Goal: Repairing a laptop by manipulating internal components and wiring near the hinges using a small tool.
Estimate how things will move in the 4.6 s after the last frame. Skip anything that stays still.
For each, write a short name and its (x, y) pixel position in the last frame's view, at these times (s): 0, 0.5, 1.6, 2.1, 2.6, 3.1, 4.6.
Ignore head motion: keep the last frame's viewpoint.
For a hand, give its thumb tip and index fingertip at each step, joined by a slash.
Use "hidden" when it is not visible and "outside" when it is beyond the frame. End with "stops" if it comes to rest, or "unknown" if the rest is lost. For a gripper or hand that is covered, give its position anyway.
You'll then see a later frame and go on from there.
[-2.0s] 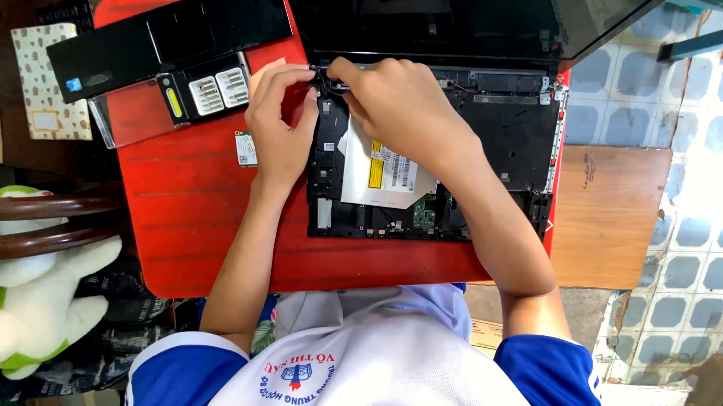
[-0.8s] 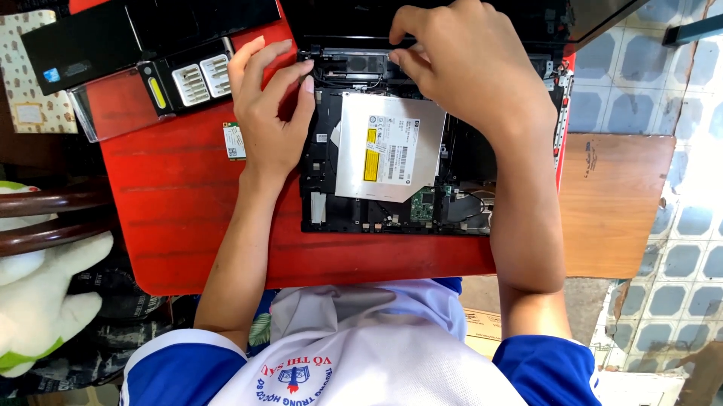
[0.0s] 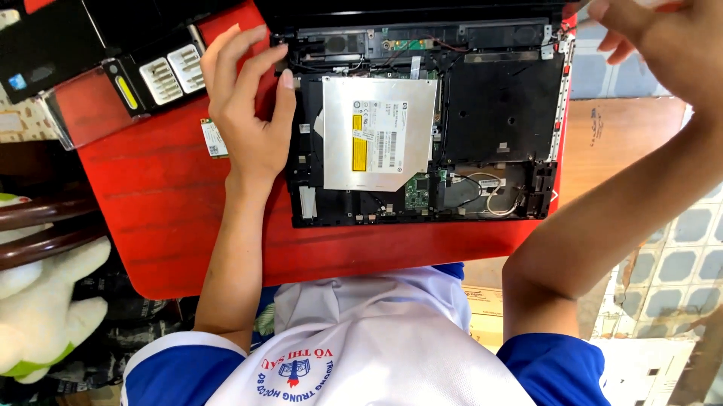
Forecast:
small white screwdriver: (590, 23) (600, 24) (615, 3) (614, 15) (599, 22) (594, 18) (603, 11)
thin black laptop cable: (576, 14) (567, 15) outside outside (570, 4) outside hidden
left hand: (283, 68)/(288, 49) (286, 57)/(285, 31) (287, 51)/(284, 26) (284, 54)/(283, 29) stops
right hand: outside/(597, 22) (577, 34)/(573, 27) outside (575, 2)/outside (570, 19)/(570, 9) outside outside/(622, 34)

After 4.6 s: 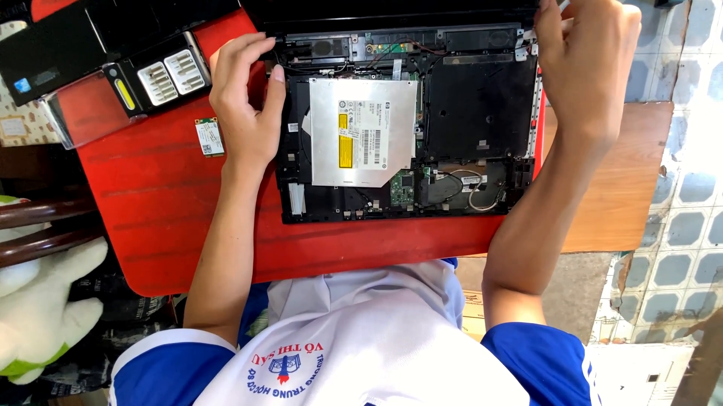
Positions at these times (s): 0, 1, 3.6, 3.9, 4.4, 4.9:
left hand: (276, 66)/(275, 42) (279, 68)/(276, 45) (287, 71)/(285, 46) (287, 68)/(285, 43) (289, 68)/(286, 46) (295, 65)/(288, 40)
right hand: (551, 3)/(585, 44) (540, 26)/(551, 28) (546, 17)/(576, 42) (549, 18)/(583, 42) (553, 30)/(578, 59) (542, 9)/(562, 42)

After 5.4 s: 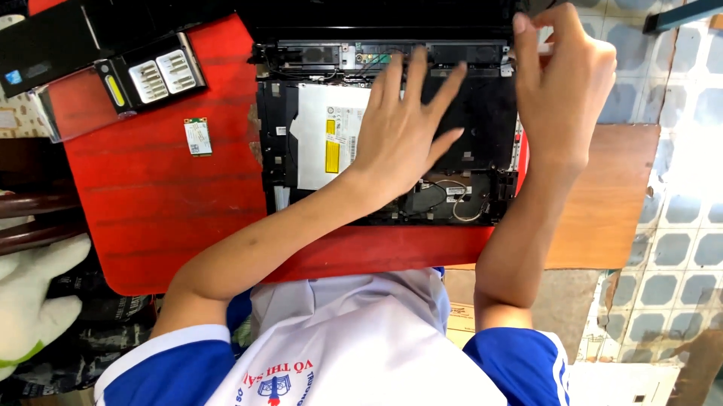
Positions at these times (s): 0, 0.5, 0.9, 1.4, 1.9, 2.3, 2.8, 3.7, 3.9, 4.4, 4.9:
small white screwdriver: (546, 48) (546, 49) (542, 46) (542, 44) (544, 48) (549, 60) (547, 61) (548, 61) (551, 57) (536, 44) (520, 50)
thin black laptop cable: (524, 14) (533, 26) (533, 19) (531, 22) (529, 22) (519, 31) hidden hidden hidden (515, 42) (503, 49)
left hand: (462, 126)/(461, 63) (477, 124)/(460, 55) (476, 123)/(460, 55) (475, 122)/(458, 55) (476, 121)/(452, 55) (465, 118)/(445, 59) (445, 114)/(443, 63) (439, 112)/(442, 63) (440, 111)/(441, 62) (445, 106)/(447, 54) (448, 103)/(449, 52)
right hand: (521, 16)/(532, 38) (529, 35)/(533, 30) (527, 42)/(530, 14) (528, 42)/(530, 9) (524, 41)/(539, 18) (526, 37)/(525, 48) (527, 47)/(529, 59) (532, 44)/(539, 81) (534, 44)/(543, 73) (534, 51)/(524, 38) (522, 60)/(514, 59)

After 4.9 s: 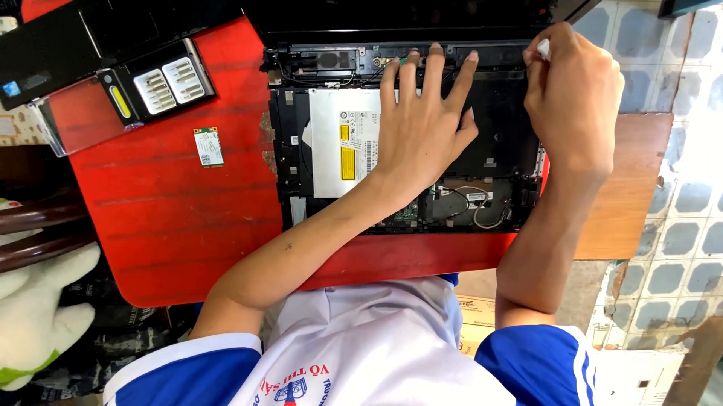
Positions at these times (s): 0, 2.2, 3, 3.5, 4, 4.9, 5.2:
small white screwdriver: (544, 48) hidden (501, 37) (485, 50) (483, 50) (479, 50) (471, 51)
thin black laptop cable: (526, 47) hidden hidden hidden hidden (478, 35) (472, 22)
left hand: (468, 106)/(471, 54) (446, 115)/(464, 60) (453, 115)/(470, 59) (453, 117)/(471, 60) (453, 112)/(472, 59) (460, 107)/(471, 59) (457, 108)/(469, 61)

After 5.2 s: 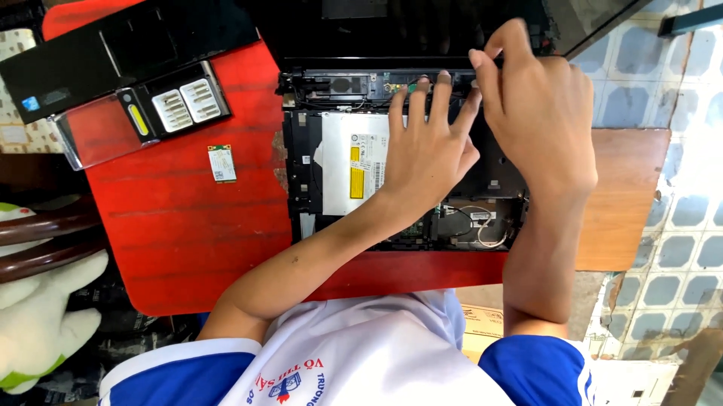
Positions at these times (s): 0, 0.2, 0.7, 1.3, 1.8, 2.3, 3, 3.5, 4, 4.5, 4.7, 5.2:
small white screwdriver: (476, 83) (480, 82) (492, 78) (497, 80) (498, 79) (496, 78) (488, 81) (494, 76) (485, 85) (501, 81) (508, 79) (550, 73)
thin black laptop cable: (477, 56) (488, 67) (485, 65) (485, 70) (490, 62) (481, 62) (479, 75) (479, 73) (482, 78) (484, 67) (493, 65) (532, 41)
right hand: (480, 56)/(500, 60) (498, 77)/(501, 59) (502, 71)/(499, 61) (496, 75)/(497, 67) (502, 67)/(506, 60) (489, 65)/(493, 60) (495, 80)/(489, 77) (500, 81)/(487, 74) (497, 80)/(494, 79) (499, 74)/(492, 67) (502, 75)/(500, 62) (527, 36)/(534, 54)

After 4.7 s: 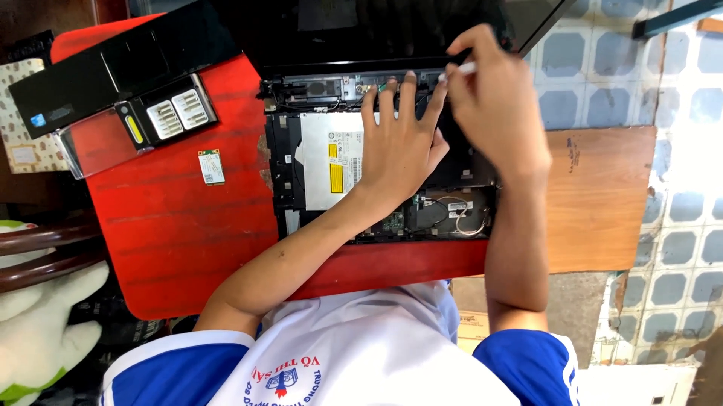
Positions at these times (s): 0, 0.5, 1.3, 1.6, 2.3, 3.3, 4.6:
small white screwdriver: (463, 70) (498, 60) (490, 62) (487, 64) (483, 65) (472, 65) (459, 72)
thin black laptop cable: (448, 59) (478, 33) (467, 39) (462, 41) (458, 43) (446, 51) (439, 57)
left hand: (435, 127)/(440, 83) (439, 126)/(441, 82) (437, 123)/(430, 82) (437, 123)/(432, 81) (438, 123)/(431, 81) (438, 123)/(431, 81) (441, 123)/(423, 76)
right hand: (458, 67)/(454, 55) (473, 29)/(482, 45) (465, 36)/(474, 50) (462, 40)/(469, 50) (459, 45)/(465, 50) (449, 53)/(453, 54) (443, 63)/(447, 54)

